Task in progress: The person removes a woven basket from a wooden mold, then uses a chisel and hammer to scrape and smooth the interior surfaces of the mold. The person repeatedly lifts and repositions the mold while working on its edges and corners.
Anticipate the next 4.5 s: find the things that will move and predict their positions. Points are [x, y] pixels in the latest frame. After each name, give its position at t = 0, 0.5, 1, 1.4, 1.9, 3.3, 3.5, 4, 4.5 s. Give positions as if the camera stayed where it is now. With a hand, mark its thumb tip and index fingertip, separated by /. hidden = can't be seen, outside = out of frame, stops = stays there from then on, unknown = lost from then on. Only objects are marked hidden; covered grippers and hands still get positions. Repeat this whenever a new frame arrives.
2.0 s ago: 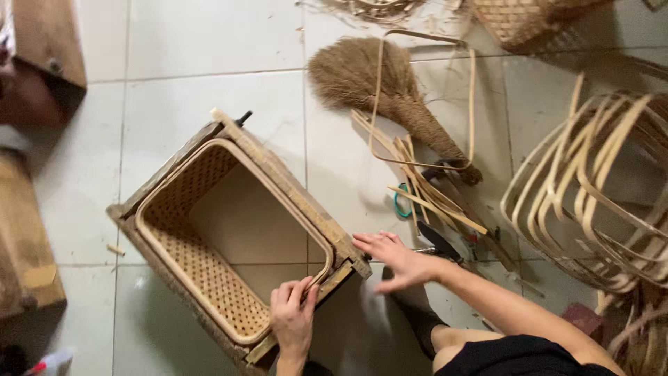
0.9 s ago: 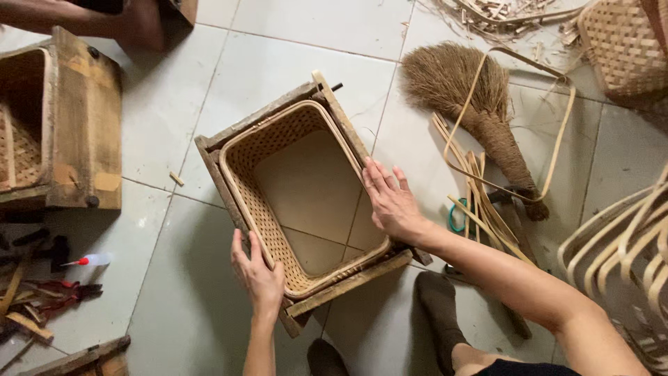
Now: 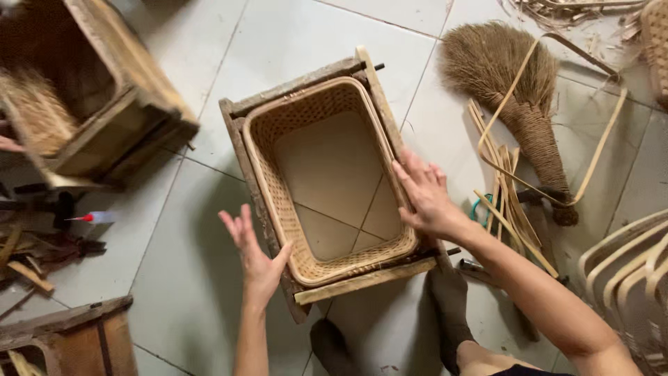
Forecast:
wooden box mold: [334, 183] [339, 188] [336, 190] [341, 195] [341, 192] [342, 188] stops
wooden mold end board: [365, 282] [365, 282] [365, 282] [365, 282] [365, 282] [365, 282] [365, 282] [383, 291] [386, 319]
left hand: [291, 244]/[244, 208] [291, 255]/[273, 224] [291, 258]/[272, 226] [398, 274]/[400, 252] [405, 272]/[404, 256] [292, 238]/[268, 204] [300, 246]/[283, 214] [359, 279]/[359, 266] [297, 243]/[267, 213]
right hand: [407, 207]/[400, 161] [403, 179]/[398, 138] [399, 183]/[391, 141] [446, 216]/[439, 213] [466, 259]/[451, 228] [415, 194]/[408, 148] [408, 221]/[401, 193] [406, 291]/[386, 278] [425, 325]/[400, 309]

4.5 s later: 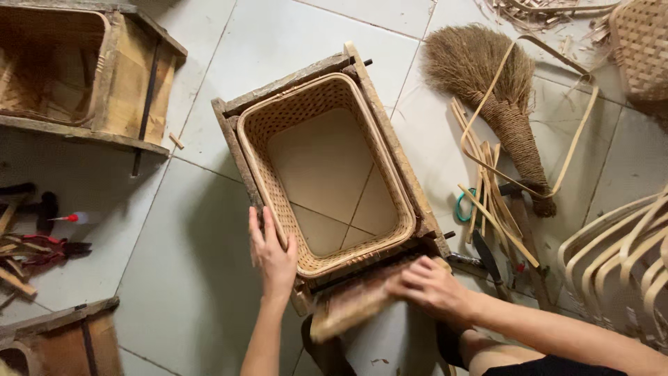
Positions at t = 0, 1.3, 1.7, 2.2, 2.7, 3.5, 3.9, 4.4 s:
wooden mold end board: [374, 296] [381, 284] stops
left hand: [291, 232]/[264, 204] [278, 224]/[259, 196] [300, 220]/[280, 191] [380, 249]/[387, 237] stops
right hand: [409, 300]/[386, 286] [404, 192]/[393, 149] [402, 194]/[393, 152] [449, 263]/[438, 211] [445, 259]/[435, 223] [433, 242]/[441, 210] [433, 237]/[439, 206] [431, 237]/[438, 200]

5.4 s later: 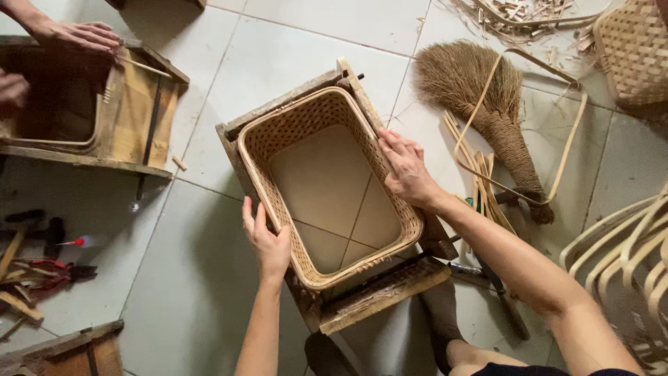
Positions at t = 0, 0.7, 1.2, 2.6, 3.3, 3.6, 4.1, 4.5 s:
dark-bladed knife with wooden handle: [501, 292] [501, 292] hidden [519, 286] [513, 287] stops
left hand: [283, 226]/[263, 202] [285, 230]/[257, 201] [271, 199]/[225, 174] [376, 279]/[382, 259] stops
right hand: [393, 177]/[381, 141] [379, 185]/[363, 157] [420, 173]/[412, 165] [501, 289]/[511, 269] [466, 268]/[477, 235] [443, 256]/[439, 214] stops

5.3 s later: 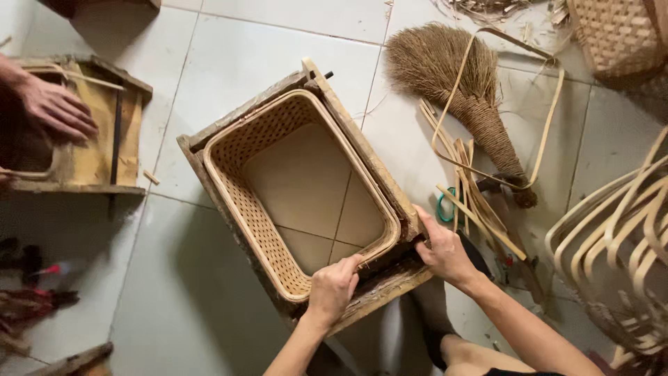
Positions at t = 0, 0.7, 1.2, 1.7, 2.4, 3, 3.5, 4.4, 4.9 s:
wooden box mold: [303, 201] [304, 196] [311, 196] [317, 194] [310, 193] [304, 208] [303, 204] [308, 211] [315, 206]
left hand: [356, 276]/[358, 258] [336, 250]/[321, 220] [261, 231]/[232, 200] [267, 226]/[244, 202] [302, 321]/[278, 291] [365, 284]/[357, 246] [367, 267]/[370, 255] [400, 321]/[392, 278] [304, 325]/[279, 303]
right hand: [420, 240]/[414, 199] [415, 238]/[410, 197] [384, 177]/[365, 142] [339, 199]/[326, 188] [345, 282]/[332, 272] [401, 212]/[400, 178] [419, 241]/[406, 198] [445, 250]/[446, 211] [396, 309]/[375, 292]

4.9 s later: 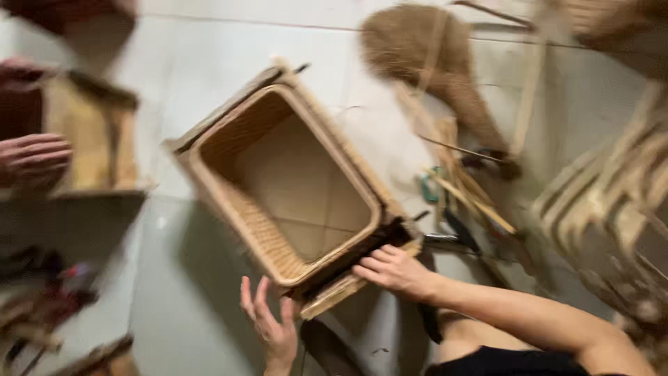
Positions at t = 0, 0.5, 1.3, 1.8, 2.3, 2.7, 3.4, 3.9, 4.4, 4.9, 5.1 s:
wooden box mold: [292, 190] [290, 184] [277, 184] [266, 188] [278, 191] [280, 196] [241, 212] [185, 135] [177, 117] [173, 110] [179, 104]
woven rectangular basket: [286, 185] [286, 185] [286, 185] [286, 185] [277, 186] [276, 192] [264, 187] [255, 183] [246, 171] [241, 170] [245, 164]
wooden mold end board: [360, 279] [355, 274] [350, 269] [339, 255] [349, 253] [342, 262] [251, 208] [186, 130] [176, 113] [175, 110] [182, 100]
dark-bladed knife with wooden handle: [470, 245] [470, 245] [470, 245] [470, 245] [470, 245] [473, 247] [430, 248] [371, 210] [340, 155] [365, 186] [355, 168]
left hand: [289, 300]/[264, 282] [256, 299]/[267, 273] [266, 299]/[257, 275] [292, 308]/[245, 290] [334, 280]/[325, 250] [331, 287]/[324, 258] [194, 194]/[199, 158] [114, 88]/[106, 82] [105, 64]/[104, 63] [105, 59]/[107, 61] [107, 57]/[104, 54]
right hand: [376, 282]/[356, 267] [367, 288]/[334, 272] [353, 287]/[323, 270] [344, 258]/[311, 255] [458, 247]/[457, 228] [470, 260]/[474, 238] [430, 255]/[424, 229] [362, 209]/[351, 180] [344, 171]/[332, 143] [349, 177]/[337, 154] [340, 164]/[330, 139]

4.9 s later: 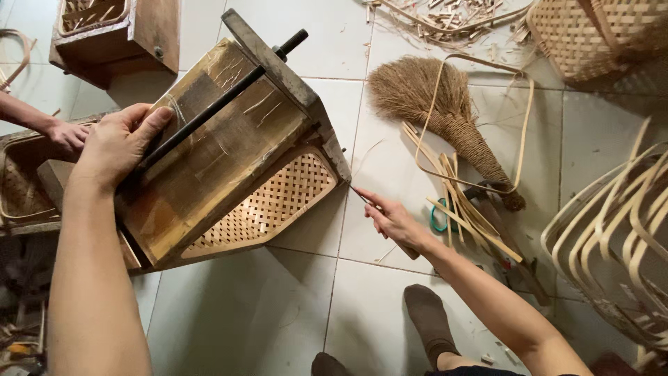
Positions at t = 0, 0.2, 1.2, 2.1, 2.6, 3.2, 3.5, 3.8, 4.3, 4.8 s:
wooden box mold: [209, 151] [211, 147] [236, 141] [225, 144] [232, 138] [245, 187] [256, 226] [264, 249] [245, 198] [274, 242]
woven rectangular basket: [266, 204] [270, 198] [284, 190] [275, 199] [281, 202] hidden hidden hidden hidden hidden
wooden mold end board: [214, 151] [219, 143] [235, 132] [225, 133] [234, 132] [249, 182] [262, 227] [273, 250] [256, 195] [279, 244]
dark-bladed knife with wooden handle: [382, 217] [370, 201] [349, 190] [280, 242] [288, 245] [457, 251] [453, 265] [447, 286] [421, 375] [421, 375]
left hand: [168, 111]/[165, 113] [169, 110]/[164, 107] [173, 99]/[157, 110] [173, 99]/[159, 114] [177, 102]/[159, 116] [200, 156]/[177, 150] [221, 201]/[193, 193] [234, 229]/[206, 217] [205, 172]/[181, 165] [230, 252]/[210, 208]
right hand: [367, 209]/[355, 188] [358, 197]/[349, 174] [355, 187]/[348, 172] [318, 213]/[309, 210] [329, 215]/[316, 213] [460, 248]/[462, 228] [438, 256]/[422, 242] [424, 228]/[389, 223] [399, 180]/[362, 188] [439, 199]/[402, 217]

